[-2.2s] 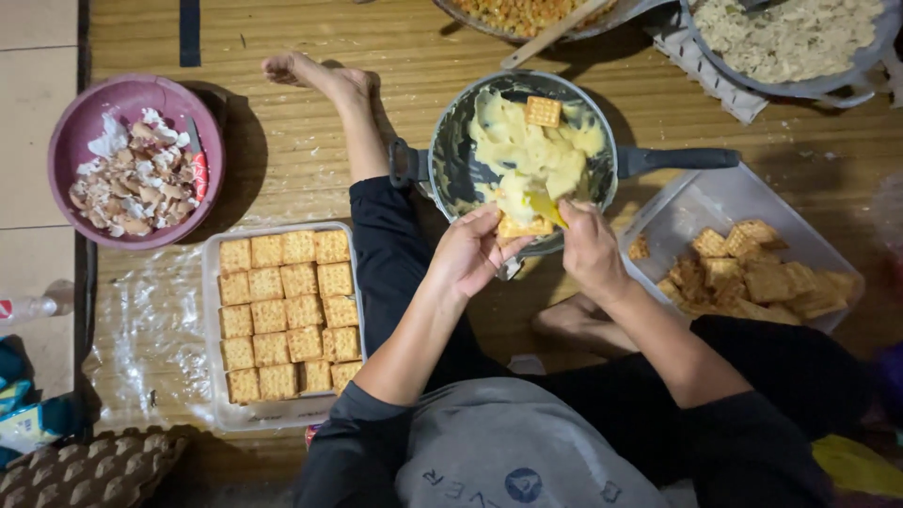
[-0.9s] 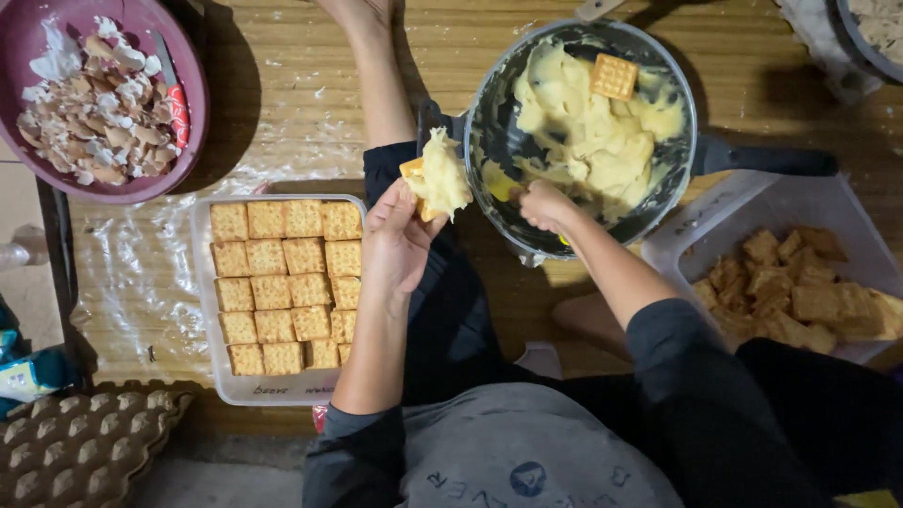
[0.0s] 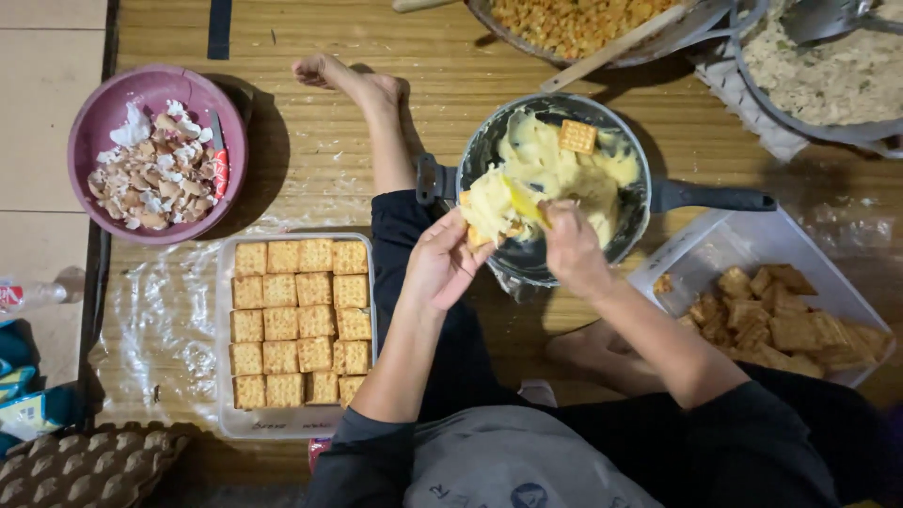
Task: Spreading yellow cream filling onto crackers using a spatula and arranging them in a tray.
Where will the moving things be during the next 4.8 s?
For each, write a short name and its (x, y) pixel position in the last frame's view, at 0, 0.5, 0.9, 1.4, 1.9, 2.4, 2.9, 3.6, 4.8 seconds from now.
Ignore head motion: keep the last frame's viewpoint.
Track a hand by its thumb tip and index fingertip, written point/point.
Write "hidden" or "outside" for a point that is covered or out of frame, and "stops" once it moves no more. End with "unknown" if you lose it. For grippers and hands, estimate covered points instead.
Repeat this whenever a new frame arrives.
yellow plastic spatula: (529, 207) (553, 234) (550, 213) (543, 222) (550, 228) stops
square cracker with cream: (483, 216) (478, 235) (489, 244) (478, 212) (452, 196) (466, 192) (492, 210) (513, 231) hidden
square cracker: (577, 137) (577, 137) (577, 137) (577, 137) (574, 134) (572, 127) (598, 151) (535, 236) (524, 249)
left hand: (464, 218)/(480, 199) (461, 232)/(478, 212) (468, 241)/(487, 231) (459, 214)/(472, 198) (429, 199)/(438, 193) (420, 183)/(446, 187) (440, 195)/(474, 202) (501, 230)/(509, 218) (531, 259)/(517, 227)
right hand: (545, 222)/(544, 215) (575, 231)/(573, 222) (561, 224)/(568, 239) (562, 236)/(556, 224) (576, 152)/(580, 148) (565, 138)/(582, 136) (624, 140)/(613, 148) (552, 241)/(558, 232) (526, 266)/(538, 236)

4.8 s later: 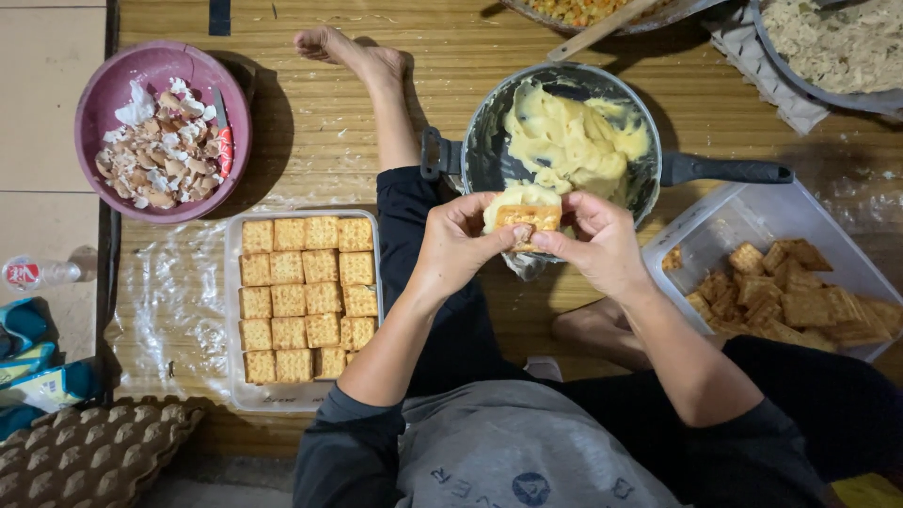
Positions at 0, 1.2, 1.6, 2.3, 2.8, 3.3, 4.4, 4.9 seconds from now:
yellow plastic spatula: (556, 205) (556, 205) (561, 212) (578, 182) (593, 197) (574, 211) (573, 212) (581, 201)
square cracker: (528, 224) (501, 194) (481, 190) (500, 196) (506, 208) (523, 211) (536, 216) (551, 209)
left hand: (534, 233)/(520, 201) (515, 202)/(504, 189) (501, 203)/(485, 190) (511, 209)/(493, 174) (511, 199)/(493, 191) (524, 213)/(512, 189) (533, 220)/(525, 197) (539, 214)/(528, 195)
right hand: (529, 241)/(541, 210) (574, 187)/(576, 170) (549, 217)/(547, 216) (581, 207)/(590, 196) (596, 226)/(603, 213) (575, 224)/(597, 228) (577, 223)/(600, 228) (581, 214)/(601, 222)

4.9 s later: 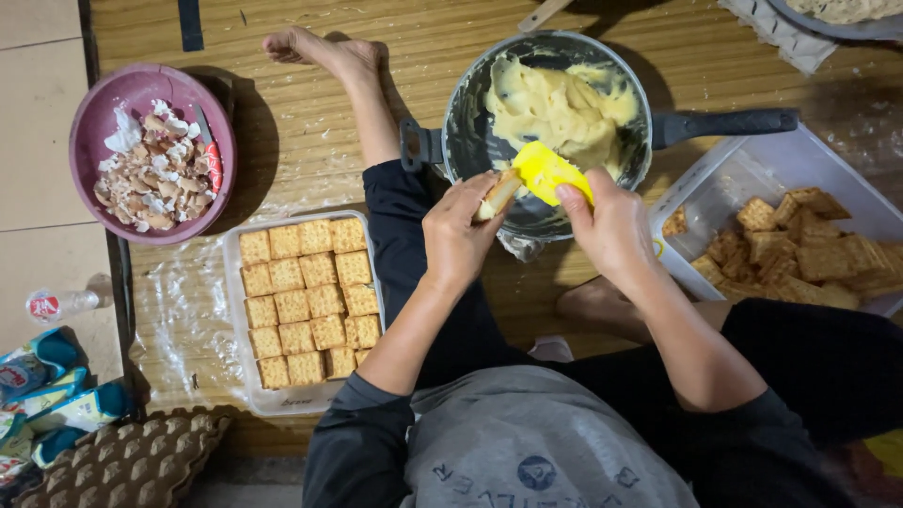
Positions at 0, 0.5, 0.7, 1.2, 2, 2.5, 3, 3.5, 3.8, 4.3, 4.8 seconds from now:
yellow plastic spatula: (559, 178) (554, 185) (545, 192) (549, 190) (547, 195) (542, 205) (607, 189) (601, 180) (604, 176) (564, 188) (561, 189)
square cracker: (504, 196) (497, 195) (493, 193) (498, 198) (501, 212) (496, 204) (508, 190) (492, 191) (486, 174) (504, 187) (511, 188)
left hand: (513, 198)/(498, 179) (513, 207)/(492, 166) (508, 204)/(494, 178) (513, 206)/(499, 183) (531, 227)/(501, 195) (517, 208)/(503, 193) (520, 193)/(504, 176) (503, 178)/(488, 183) (495, 157)/(480, 169) (527, 194)/(510, 172) (526, 196)/(516, 174)
right hand: (559, 192)/(582, 197) (550, 200)/(570, 206) (543, 203)/(563, 207) (555, 201)/(575, 205) (555, 207)/(575, 208) (549, 211)/(568, 213) (611, 193)/(627, 200) (606, 186)/(624, 198) (604, 187)/(621, 199) (570, 195)/(589, 202) (566, 198)/(586, 204)

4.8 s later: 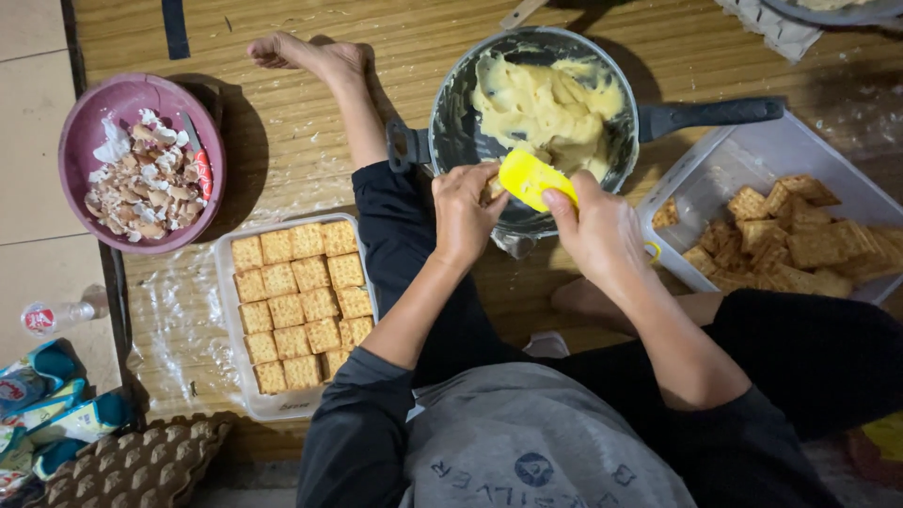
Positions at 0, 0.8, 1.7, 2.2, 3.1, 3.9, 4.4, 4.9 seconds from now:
yellow plastic spatula: (545, 185) (547, 181) (537, 186) (546, 176) (558, 170) (590, 170) (609, 156) (561, 176)
square cracker with cream: hidden hidden hidden (496, 187) (503, 181) (512, 170) (507, 175) (505, 181)
square cracker: (495, 186) (496, 187) (486, 192) (499, 192) (505, 188) (515, 177) (511, 182) (507, 188)
left hand: (511, 194)/(500, 172) (520, 193)/(508, 173) (507, 193)/(494, 173) (514, 195)/(504, 175) (529, 194)/(513, 172) (529, 182)/(514, 159) (527, 187)/(512, 167) (525, 188)/(513, 166)
right hand: (549, 195)/(571, 199) (553, 191)/(573, 197) (543, 195)/(569, 198) (552, 187)/(576, 190) (556, 180)/(578, 188) (595, 177)/(613, 186) (613, 172)/(632, 176) (562, 185)/(585, 189)

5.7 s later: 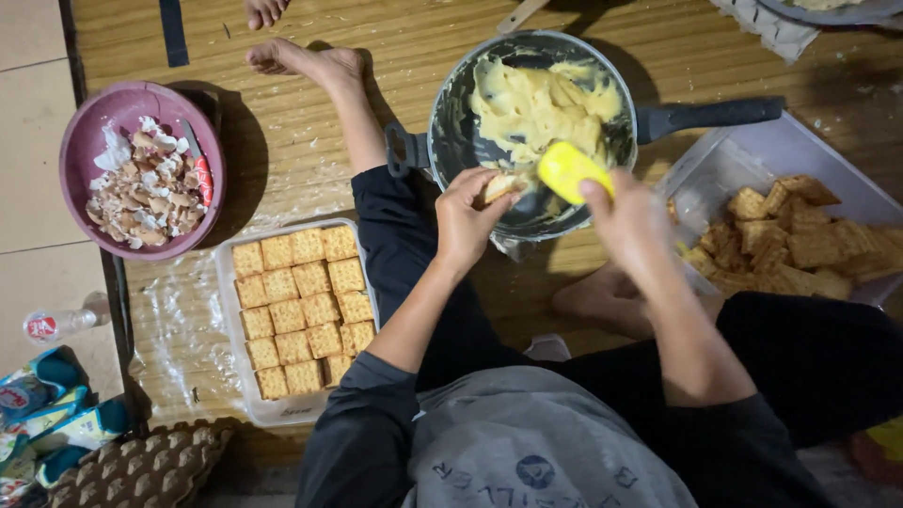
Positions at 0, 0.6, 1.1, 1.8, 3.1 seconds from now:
yellow plastic spatula: (580, 175) (555, 185) (617, 166) (543, 196) (596, 166)
left hand: (519, 198)/(502, 174) (524, 194)/(510, 171) (523, 190)/(500, 161) (506, 193)/(496, 174) (499, 193)/(487, 171)
right hand: (581, 190)/(605, 193) (559, 194)/(580, 199) (621, 178)/(638, 185) (551, 203)/(574, 199) (604, 171)/(624, 184)

